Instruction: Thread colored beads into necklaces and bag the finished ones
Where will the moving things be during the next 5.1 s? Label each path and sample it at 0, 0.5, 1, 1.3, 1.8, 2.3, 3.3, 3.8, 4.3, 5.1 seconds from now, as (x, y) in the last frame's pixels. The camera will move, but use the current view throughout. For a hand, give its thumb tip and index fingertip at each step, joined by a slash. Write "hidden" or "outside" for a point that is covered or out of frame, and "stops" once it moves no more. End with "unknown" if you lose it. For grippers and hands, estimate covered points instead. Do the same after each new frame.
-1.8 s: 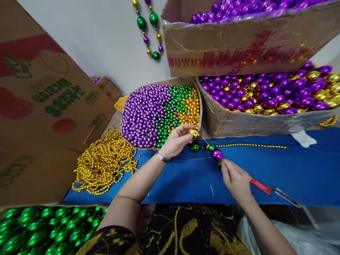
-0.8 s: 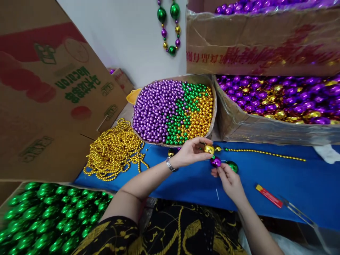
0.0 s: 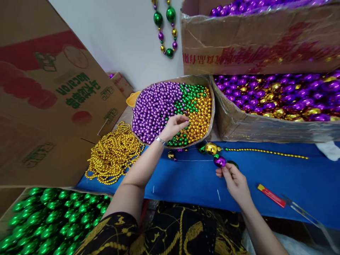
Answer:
long beading needle: (217, 157) (212, 153) (212, 155) (211, 156) (210, 157) (207, 157) (248, 145) (270, 138) (238, 143) (198, 171)
partly strung bead necklace: (202, 148) (202, 148) (202, 148) (202, 148) (202, 148) (202, 148) (188, 164) stops
large purple bead: (220, 161) (218, 160) (218, 162) (217, 163) (216, 161) (210, 167) (180, 162) (166, 160) stops
large gold bead: (211, 149) (205, 146) (205, 148) (204, 148) (203, 149) (206, 162) (177, 167) (163, 170) stops
small purple bead: hidden (198, 134) (197, 138) (196, 138) (197, 142) hidden hidden (173, 176) stops
left hand: (189, 124)/(190, 122) (197, 134)/(198, 131) (197, 137)/(197, 134) (196, 138)/(197, 135) (200, 147)/(199, 141) (201, 157)/(200, 156) (164, 163)/(164, 153) unknown
right hand: (222, 167)/(219, 167) (222, 168)/(219, 167) (222, 170)/(219, 168) (222, 170)/(219, 169) (221, 170)/(218, 165) (213, 167)/(209, 157) (306, 156)/(298, 159) (259, 156)/(254, 158) (236, 164)/(231, 162) (213, 189)/(207, 184)

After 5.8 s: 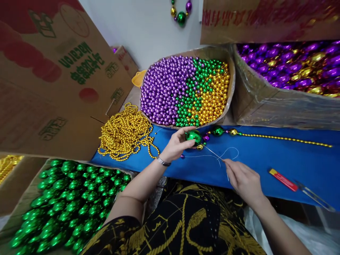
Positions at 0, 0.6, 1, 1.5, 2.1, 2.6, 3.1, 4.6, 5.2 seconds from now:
long beading needle: (214, 153) (209, 141) (221, 136) (223, 131) (228, 138) (249, 144) (270, 133) (248, 135) (239, 140)
large green bead: (194, 138) (219, 151) (231, 148) (232, 146) (234, 147) (236, 153) (231, 156) stops
small gold bead: hidden hidden hidden (215, 121) (221, 129) (233, 143) (244, 157) stops
large purple bead: hidden hidden hidden hidden hidden hidden hidden (240, 113) (230, 124)
left hand: (196, 142)/(197, 129) (211, 143)/(210, 121) (207, 111)/(207, 113) (220, 119)/(218, 120) (233, 133)/(225, 128) (258, 143)/(251, 142) (302, 69)/(313, 64) (242, 117)/(245, 107) (238, 130)/(235, 120)
right hand: (226, 166)/(222, 161) (229, 160)/(224, 158) (240, 160)/(236, 158) (243, 159)/(239, 157) (245, 160)/(241, 157) (252, 153)/(249, 144) (274, 144)/(261, 140) (261, 155)/(258, 148) (248, 153)/(246, 148)

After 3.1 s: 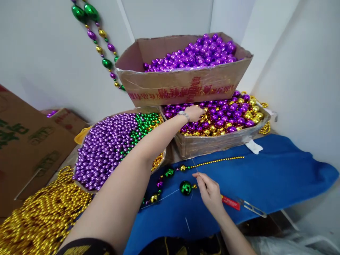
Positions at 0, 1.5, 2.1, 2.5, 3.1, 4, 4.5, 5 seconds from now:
long beading needle: (195, 168) (181, 176) (178, 182) (174, 185) (167, 173) (170, 171) (183, 167) (192, 165)
large purple bead: hidden (161, 165) (160, 174) (160, 179) (178, 183) (180, 182) (194, 179) (203, 177)
small green bead: hidden hidden hidden hidden (147, 154) (155, 165) (188, 172) (198, 171)
left hand: (200, 118)/(204, 114) (161, 169)/(165, 157) (163, 180)/(165, 167) (162, 186)/(165, 170) (145, 154)/(148, 153) (154, 163)/(159, 163) (195, 125)/(198, 126) (207, 133)/(211, 131)
right hand: (199, 178)/(193, 176) (194, 193)/(190, 187) (187, 194)/(184, 188) (182, 195)/(178, 191) (183, 193)/(180, 189) (187, 191)/(184, 188) (198, 186)/(194, 187) (208, 184)/(204, 185)

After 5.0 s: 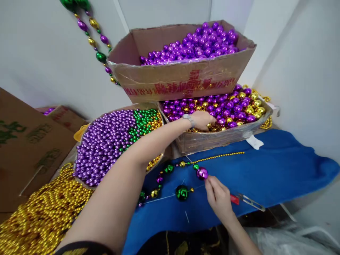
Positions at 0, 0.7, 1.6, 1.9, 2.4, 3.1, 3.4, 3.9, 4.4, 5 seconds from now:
long beading needle: (191, 161) (174, 164) (177, 171) (185, 172) (183, 172) (172, 173) (174, 173) (178, 172) (195, 179) hidden
large purple bead: (202, 174) (186, 177) (180, 178) (186, 178) (186, 179) (179, 179) (180, 179) (184, 179) (191, 184) (144, 211)
small green bead: (196, 167) (178, 169) (175, 171) (184, 172) (182, 173) (172, 173) (174, 173) (177, 172) (168, 186) (156, 205)
large gold bead: hidden (162, 154) (163, 167) (182, 164) (179, 165) (166, 167) (168, 166) (173, 167) (170, 181) (165, 201)
small purple bead: hidden hidden hidden hidden hidden (141, 162) (143, 163) (152, 167) (151, 186) (149, 214)
left hand: (206, 129)/(211, 127) (159, 152)/(159, 148) (166, 174)/(163, 160) (149, 153)/(151, 149) (135, 146)/(138, 145) (148, 158)/(150, 156) (150, 159)/(154, 157) (158, 163)/(162, 159) (190, 178)/(193, 177) (175, 194)/(180, 184)
right hand: (207, 181)/(203, 181) (190, 187)/(187, 185) (182, 187)/(184, 185) (184, 187)/(186, 186) (185, 187)/(187, 186) (181, 188)/(181, 188) (183, 188)/(183, 187) (186, 187)/(188, 184) (199, 184)/(196, 175) (216, 174)/(215, 175)

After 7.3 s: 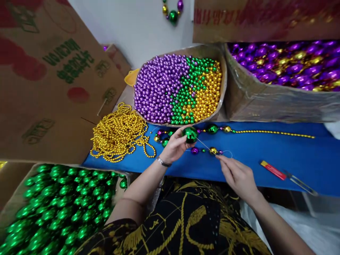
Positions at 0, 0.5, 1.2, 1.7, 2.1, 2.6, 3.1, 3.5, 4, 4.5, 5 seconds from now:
long beading needle: (205, 145) (210, 146) (217, 149) (217, 132) (221, 130) (223, 128) (226, 130) (231, 138) (254, 134) (270, 127) (241, 123)
large green bead: (190, 135) (194, 137) (205, 139) (227, 142) (231, 141) (233, 140) (237, 141) (237, 144) (233, 150) stops
small gold bead: hidden hidden hidden hidden hidden (220, 116) (225, 121) (236, 134) (254, 147) stops
left hand: (187, 137)/(191, 127) (196, 143)/(194, 128) (211, 151)/(205, 126) (208, 113)/(208, 111) (205, 114)/(205, 115) (220, 113)/(221, 113) (225, 118)/(227, 119) (239, 132)/(235, 132) (293, 109)/(284, 114) (280, 80)/(291, 74) (235, 98)/(240, 96)
right hand: (222, 164)/(214, 156) (228, 161)/(222, 155) (227, 158)/(222, 152) (234, 153)/(230, 150) (238, 151)/(234, 148) (242, 151)/(237, 148) (246, 153)/(241, 148) (244, 154)/(241, 148) (260, 139)/(252, 133) (270, 140)/(261, 135) (252, 143)/(248, 137)

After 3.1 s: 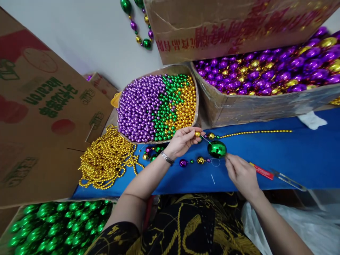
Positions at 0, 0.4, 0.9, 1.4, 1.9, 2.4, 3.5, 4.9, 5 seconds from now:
long beading needle: (206, 140) (213, 146) (229, 141) (240, 132) (215, 132) (214, 135) (214, 138) (202, 131) (203, 131)
large green bead: (217, 149) (219, 151) (216, 157) stops
small gold bead: (198, 134) (213, 143) (229, 154) (229, 154) (229, 154) hidden hidden hidden hidden
large purple bead: hidden hidden hidden hidden (199, 117) (198, 119) (198, 125) (214, 142) (215, 143)
left hand: (197, 131)/(201, 131) (214, 142)/(213, 141) (243, 120)/(241, 123) (240, 89)/(247, 83) (198, 114)/(204, 110) (196, 115)/(204, 113) (199, 125)/(203, 120) (185, 114)/(189, 113) (189, 116)/(193, 116)
right hand: (227, 160)/(222, 156) (227, 160)/(224, 154) (234, 145)/(227, 141) (242, 145)/(234, 141) (227, 150)/(223, 145) (226, 151)/(223, 146) (224, 150)/(221, 144) (221, 150)/(219, 148) (222, 150)/(219, 148)

